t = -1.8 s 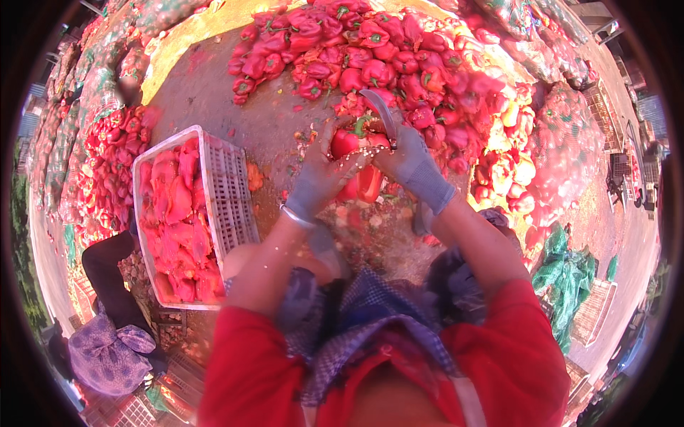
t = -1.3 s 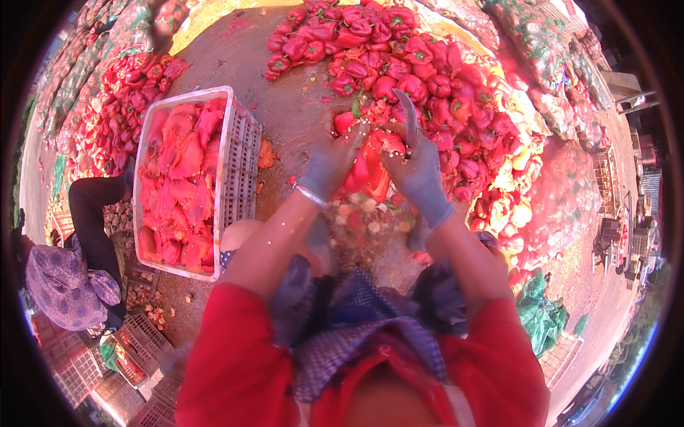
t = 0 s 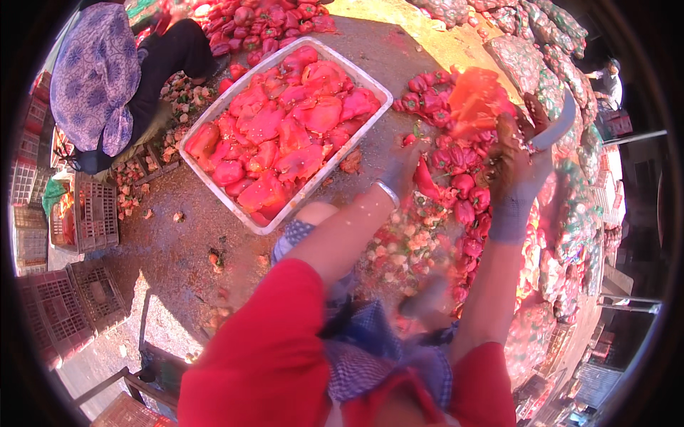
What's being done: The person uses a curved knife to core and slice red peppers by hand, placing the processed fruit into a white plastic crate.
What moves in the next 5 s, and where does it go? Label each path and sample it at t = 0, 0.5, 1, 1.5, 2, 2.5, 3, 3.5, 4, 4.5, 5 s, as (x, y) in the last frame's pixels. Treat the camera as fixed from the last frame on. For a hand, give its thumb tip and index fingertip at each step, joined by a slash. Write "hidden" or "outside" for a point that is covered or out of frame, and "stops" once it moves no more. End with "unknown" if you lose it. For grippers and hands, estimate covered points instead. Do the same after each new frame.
curved knife: (556, 128) (465, 174) (483, 212) (486, 229) (482, 224) (479, 236) (484, 237) (480, 236) (469, 235) (469, 226) (468, 238)
red bell pepper: (426, 178) (438, 210) (434, 242) (450, 252) (403, 153) (341, 84) (330, 83) hidden hidden hidden hidden
left hand: (426, 141)/(421, 137) (457, 175)/(467, 188) (464, 236)/(466, 228) (467, 250)/(483, 234) (424, 115)/(415, 118) (354, 96)/(347, 77) (340, 94)/(336, 79) (329, 132)/(340, 103) (357, 107)/(356, 84) (345, 105)/(356, 88) (355, 98)/(362, 78)
right hand: (506, 118)/(520, 100) (455, 201)/(471, 169) (464, 234)/(468, 217) (477, 238)/(491, 222) (465, 230)/(476, 219) (462, 245)/(475, 230) (468, 245)/(480, 226) (463, 246)/(481, 223) (453, 248)/(467, 226) (454, 235)/(469, 216) (454, 242)/(452, 247)

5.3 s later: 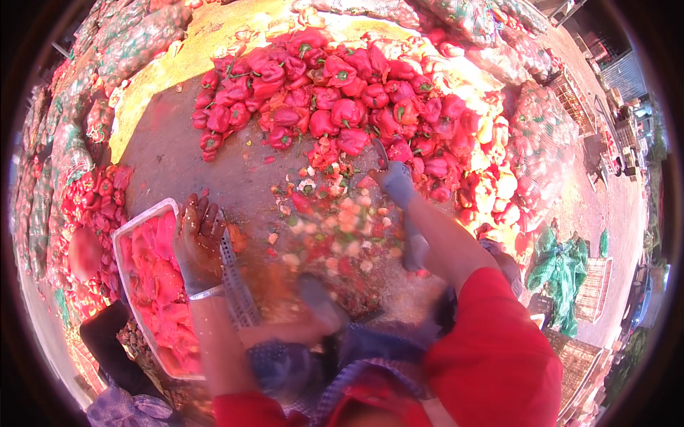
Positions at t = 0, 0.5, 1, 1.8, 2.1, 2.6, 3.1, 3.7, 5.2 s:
curved knife: (382, 154) (344, 106) (343, 117) (362, 192) (352, 203) (352, 213) (340, 206) (335, 227) (359, 203)
red bell pepper: (347, 113) (341, 115) (331, 133) (296, 224) (306, 233) (309, 234) (315, 231) (292, 219) (332, 237)
left hand: (192, 209)/(196, 198) (240, 215)/(246, 208) (256, 210)/(257, 202) (321, 244)/(280, 195) (333, 256)/(289, 204) (336, 256)/(293, 208) (337, 253)/(300, 210) (291, 227)/(270, 202) (336, 247)/(317, 208)
right hand: (372, 172)/(380, 174) (349, 120)/(350, 99) (338, 148)/(346, 116) (349, 233)/(352, 182) (353, 232)/(345, 196) (357, 244)/(350, 209) (360, 244)/(359, 216) (348, 253)/(348, 226) (349, 260)/(340, 203)

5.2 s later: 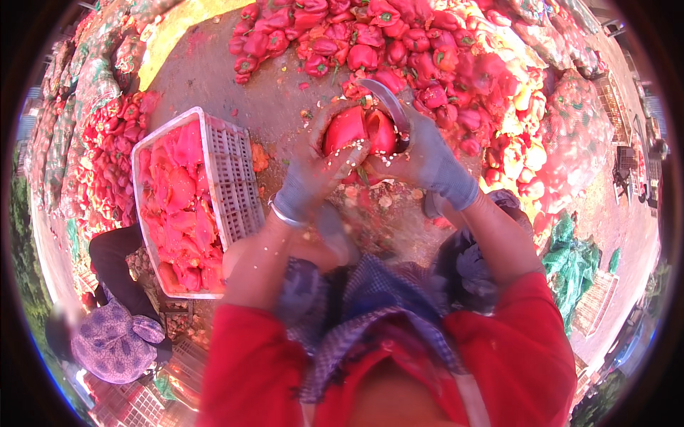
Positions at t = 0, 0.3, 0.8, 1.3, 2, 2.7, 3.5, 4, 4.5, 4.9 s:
curved knife: (391, 104) (390, 103) (402, 103) (388, 99) (406, 76) (382, 76) (266, 17) (191, 77) (228, 114) (288, 113)
red bell pepper: (359, 133) (357, 134) (356, 138) (346, 129) (334, 134) (286, 118) (207, 135) (223, 137) (240, 150) (274, 157)
left hand: (362, 145)/(348, 107) (363, 144)/(344, 104) (354, 144)/(343, 104) (336, 128)/(324, 96) (294, 116)/(299, 93) (235, 105)/(241, 95) (201, 126)/(180, 130) (188, 136)/(199, 117) (207, 126)/(225, 107) (240, 120)/(250, 102)
right hand: (374, 160)/(372, 103) (371, 160)/(371, 106) (373, 164)/(371, 104) (362, 161)/(365, 84) (362, 141)/(366, 107) (341, 103)/(326, 107) (230, 89)/(241, 54) (197, 130)/(200, 110) (246, 157)/(218, 114) (303, 155)/(292, 127)

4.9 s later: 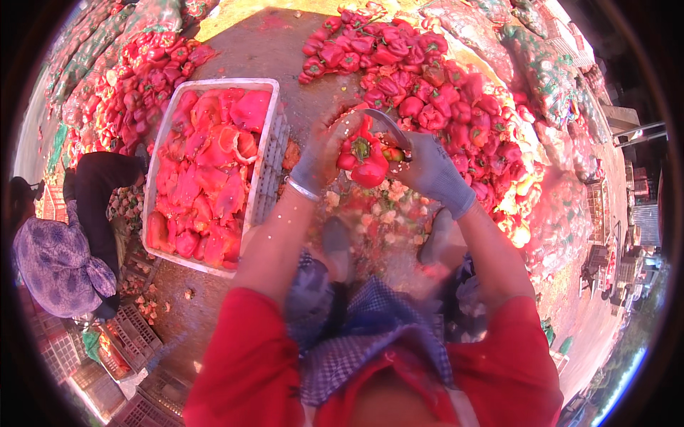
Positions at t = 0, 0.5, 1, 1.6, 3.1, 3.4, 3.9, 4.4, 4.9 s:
curved knife: (391, 127) (422, 131) (441, 130) (402, 95) (441, 140) (446, 147) (418, 148) (445, 135) (434, 149)
red bell pepper: (363, 156) (385, 154) (384, 158) (367, 121) (411, 164) (381, 146) (398, 152) (194, 96) (179, 114)
left hand: (355, 111)/(361, 102) (384, 125)/(388, 116) (372, 117)/(394, 118) (353, 106)/(354, 98) (411, 128)/(409, 125) (372, 108)/(383, 111) (390, 117)/(394, 118) (194, 86)/(200, 89) (192, 111)/(175, 104)
right hand: (389, 165)/(388, 140) (395, 162)/(399, 148) (414, 155)/(409, 145) (374, 131)/(382, 112) (413, 181)/(416, 166) (419, 190)/(413, 166) (397, 175)/(399, 166) (416, 156)/(417, 153) (415, 178)/(412, 163)

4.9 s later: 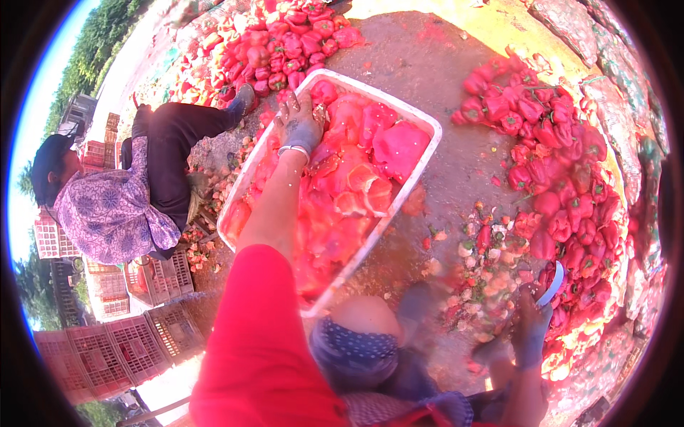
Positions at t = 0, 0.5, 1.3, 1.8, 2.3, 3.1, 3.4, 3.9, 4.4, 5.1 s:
curved knife: (553, 286) (547, 282) (565, 309) (556, 306) (552, 293) (567, 261) (568, 229) (573, 232) (581, 272) (577, 319)
red bell pepper: (559, 225) (559, 225) (559, 225) (559, 225) (559, 225) (559, 225) (559, 227) (561, 233) (559, 277) (542, 329)
left hand: (323, 108)/(305, 91) (329, 102)/(315, 81) (350, 168)/(348, 155) (319, 112)/(321, 90) (307, 104)/(310, 82) (436, 122)/(432, 99) (509, 220)/(504, 206) (509, 232)/(505, 220) (562, 267)/(566, 267) (556, 308)/(559, 301)
right hand: (520, 305)/(526, 288) (522, 284)/(520, 283) (537, 310)/(538, 304) (529, 311)/(531, 305) (525, 294)/(525, 294) (555, 265)/(556, 267) (558, 236)/(564, 235) (559, 239)/(567, 235) (554, 292)/(576, 267) (551, 332)/(581, 302)

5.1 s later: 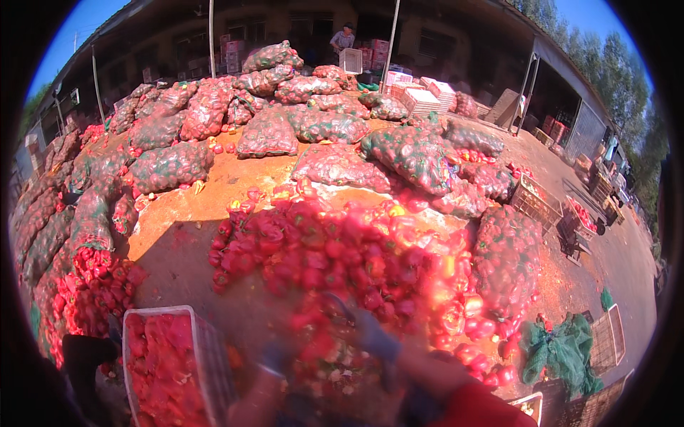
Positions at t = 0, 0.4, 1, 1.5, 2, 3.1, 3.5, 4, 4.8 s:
curved knife: (340, 307) (329, 319) (329, 303) (333, 302) (349, 278) (321, 296) (324, 292) (321, 297) (296, 301)
red bell pepper: (315, 339) (326, 347) (321, 343) (321, 342) (314, 340) (283, 318) (124, 364) (145, 407) hidden
left hand: (307, 324)/(318, 317) (325, 335)/(315, 314) (320, 335)/(312, 318) (317, 332)/(309, 316) (299, 332)/(292, 317) (262, 316)/(254, 308) (112, 364)/(106, 358) (155, 399)/(132, 388) (152, 397)/(132, 391)
right hand: (331, 333)/(329, 300) (330, 345)/(327, 317) (325, 342)/(316, 304) (332, 330)/(323, 300) (330, 306)/(336, 280) (318, 325)/(316, 312) (312, 312)/(315, 310) (314, 325)/(314, 317) (288, 339)/(288, 314)

